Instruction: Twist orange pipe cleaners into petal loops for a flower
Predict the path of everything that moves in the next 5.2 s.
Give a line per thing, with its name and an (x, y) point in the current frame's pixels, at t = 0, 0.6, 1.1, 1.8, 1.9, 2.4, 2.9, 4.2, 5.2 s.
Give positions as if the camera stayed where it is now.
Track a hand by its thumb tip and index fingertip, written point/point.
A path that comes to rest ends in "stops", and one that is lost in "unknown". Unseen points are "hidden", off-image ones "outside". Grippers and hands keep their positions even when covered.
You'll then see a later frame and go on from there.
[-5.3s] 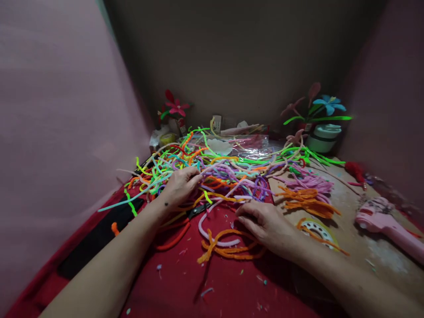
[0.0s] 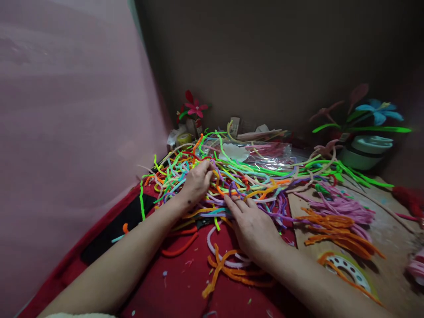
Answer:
tangled pile of multicolored pipe cleaners: (215, 178) (217, 179) (206, 176) stops
bunch of bent orange pipe cleaners: (232, 270) (232, 270) (232, 270) (232, 270) (232, 270) (232, 270) (232, 270) (252, 280) (260, 288)
orange pipe cleaner: (217, 183) (189, 179) (218, 181) (226, 196) (228, 191) (228, 182) (262, 248) (267, 268) (269, 277)
orange pipe cleaner: (344, 276) (344, 276) (344, 276) (344, 276) (344, 276) (344, 276) (344, 276) (344, 276) (307, 259)
left hand: (212, 174)/(215, 174) (208, 155)/(214, 165) (220, 175)/(220, 184) (222, 186)/(225, 183) (225, 187)/(225, 183) (216, 184)/(221, 186) (239, 209)/(248, 201) (244, 270)/(239, 262) (247, 285)/(242, 291)
right hand: (237, 219)/(225, 196) (237, 219)/(227, 202) (223, 207)/(219, 192) (221, 201)/(226, 203) (221, 197)/(228, 201) (235, 189)/(241, 204) (326, 279)/(351, 317) (306, 288)/(291, 281) (310, 295)/(292, 282)

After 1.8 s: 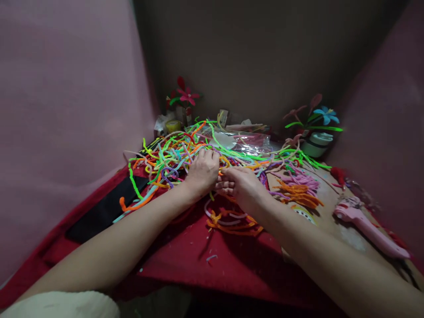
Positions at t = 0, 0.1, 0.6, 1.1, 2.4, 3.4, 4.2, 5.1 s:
bunch of bent orange pipe cleaners: (231, 225) (231, 225) (231, 225) (231, 225) (241, 230) (247, 231) (231, 231) (234, 213)
orange pipe cleaner: (221, 170) (222, 167) (223, 159) (252, 199) (252, 222) (255, 224) (223, 209) hidden
orange pipe cleaner: (299, 215) (299, 215) (299, 215) (299, 215) (299, 215) (280, 211) hidden hidden
left hand: (216, 164)/(218, 163) (218, 165)/(218, 163) (209, 165)/(213, 167) (236, 172)/(241, 170) (236, 224)/(232, 220) (241, 226)/(237, 234) (222, 195)/(220, 197) (226, 210)/(224, 217)
right hand: (219, 171)/(223, 174) (219, 168)/(224, 172) (233, 158)/(238, 169) (293, 205)/(304, 225) (278, 230)/(269, 229) (281, 231)/(270, 228) (262, 227)/(253, 220) (250, 216)/(249, 219)

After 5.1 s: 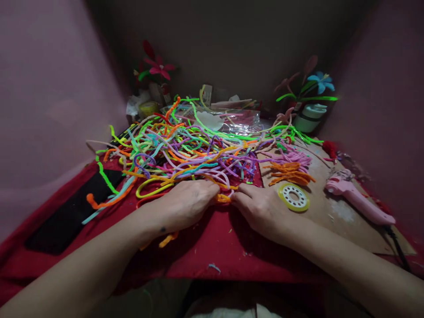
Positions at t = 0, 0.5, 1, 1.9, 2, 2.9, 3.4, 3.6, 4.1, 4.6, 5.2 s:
bunch of bent orange pipe cleaners: (222, 199) (234, 205) (235, 203) (218, 227) stops
orange pipe cleaner: hidden (241, 194) (240, 192) (261, 199) (254, 194) (232, 148) (225, 152) (224, 150) (219, 150) (211, 166) (220, 166)
left hand: (212, 198)/(211, 205) (209, 201)/(210, 210) (221, 198)/(220, 201) (222, 210)/(209, 225) (222, 208)/(208, 223) (197, 152)/(193, 158) (193, 161)/(191, 165) (193, 160)/(195, 160) (181, 148)/(185, 149) (198, 166)/(205, 161) (202, 172)/(205, 172)
right hand: (238, 201)/(237, 204) (259, 194)/(257, 201) (262, 195)/(257, 197) (301, 183)/(282, 178) (302, 183)/(282, 180) unknown

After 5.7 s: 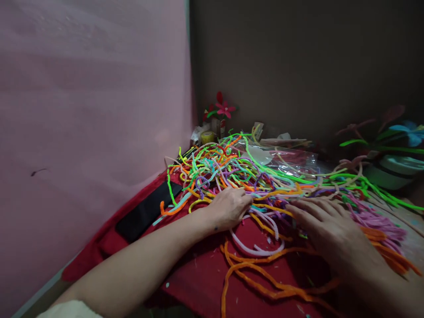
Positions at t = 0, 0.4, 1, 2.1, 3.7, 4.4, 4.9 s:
bunch of bent orange pipe cleaners: (265, 278) (265, 278) (265, 278) (241, 264) hidden (227, 248) (241, 268)
orange pipe cleaner: (272, 208) (276, 196) (284, 209) (277, 218) stops
left hand: (250, 206)/(248, 206) (250, 206)/(248, 206) (251, 207)/(248, 207) (228, 164)/(232, 164) (227, 188)/(235, 175) (210, 148)/(215, 150) (212, 154)/(211, 155)
right hand: (304, 222)/(284, 208) (305, 194)/(295, 194) (308, 291)/(284, 270) (277, 266)/(259, 263) unknown

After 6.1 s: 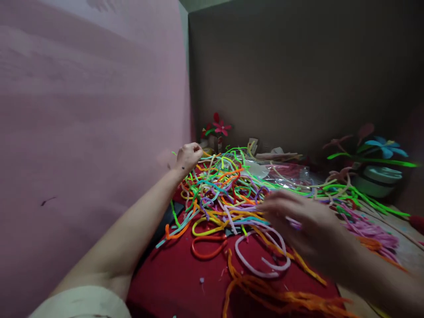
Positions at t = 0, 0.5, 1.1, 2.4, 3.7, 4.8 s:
orange pipe cleaner: (205, 154) (201, 150) (239, 125) (307, 288) (271, 219) (298, 217)
left hand: (200, 151)/(203, 153) (192, 148)/(194, 149) (221, 141)/(223, 144) (264, 275)/(263, 278) (216, 168)/(227, 175) unknown
right hand: (267, 213)/(254, 212) (219, 168)/(213, 170) (229, 123)/(221, 130) (399, 265)/(388, 286) (355, 225)/(382, 253) (388, 211)/(407, 252)

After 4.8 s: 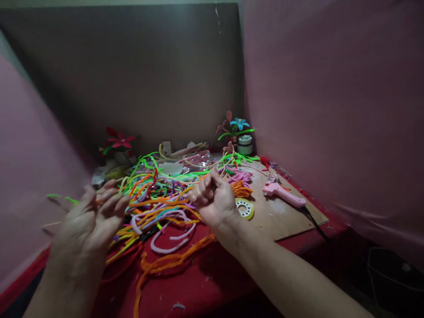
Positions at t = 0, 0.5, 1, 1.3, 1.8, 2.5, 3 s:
orange pipe cleaner: (156, 199) (171, 180) (174, 188) (179, 192) (180, 199) stops
right hand: (216, 167)/(214, 186) (204, 164)/(204, 162) (185, 183)/(189, 178) (181, 190)/(188, 181) (181, 208)/(170, 202) (183, 207)/(178, 205) (184, 220)/(179, 222)

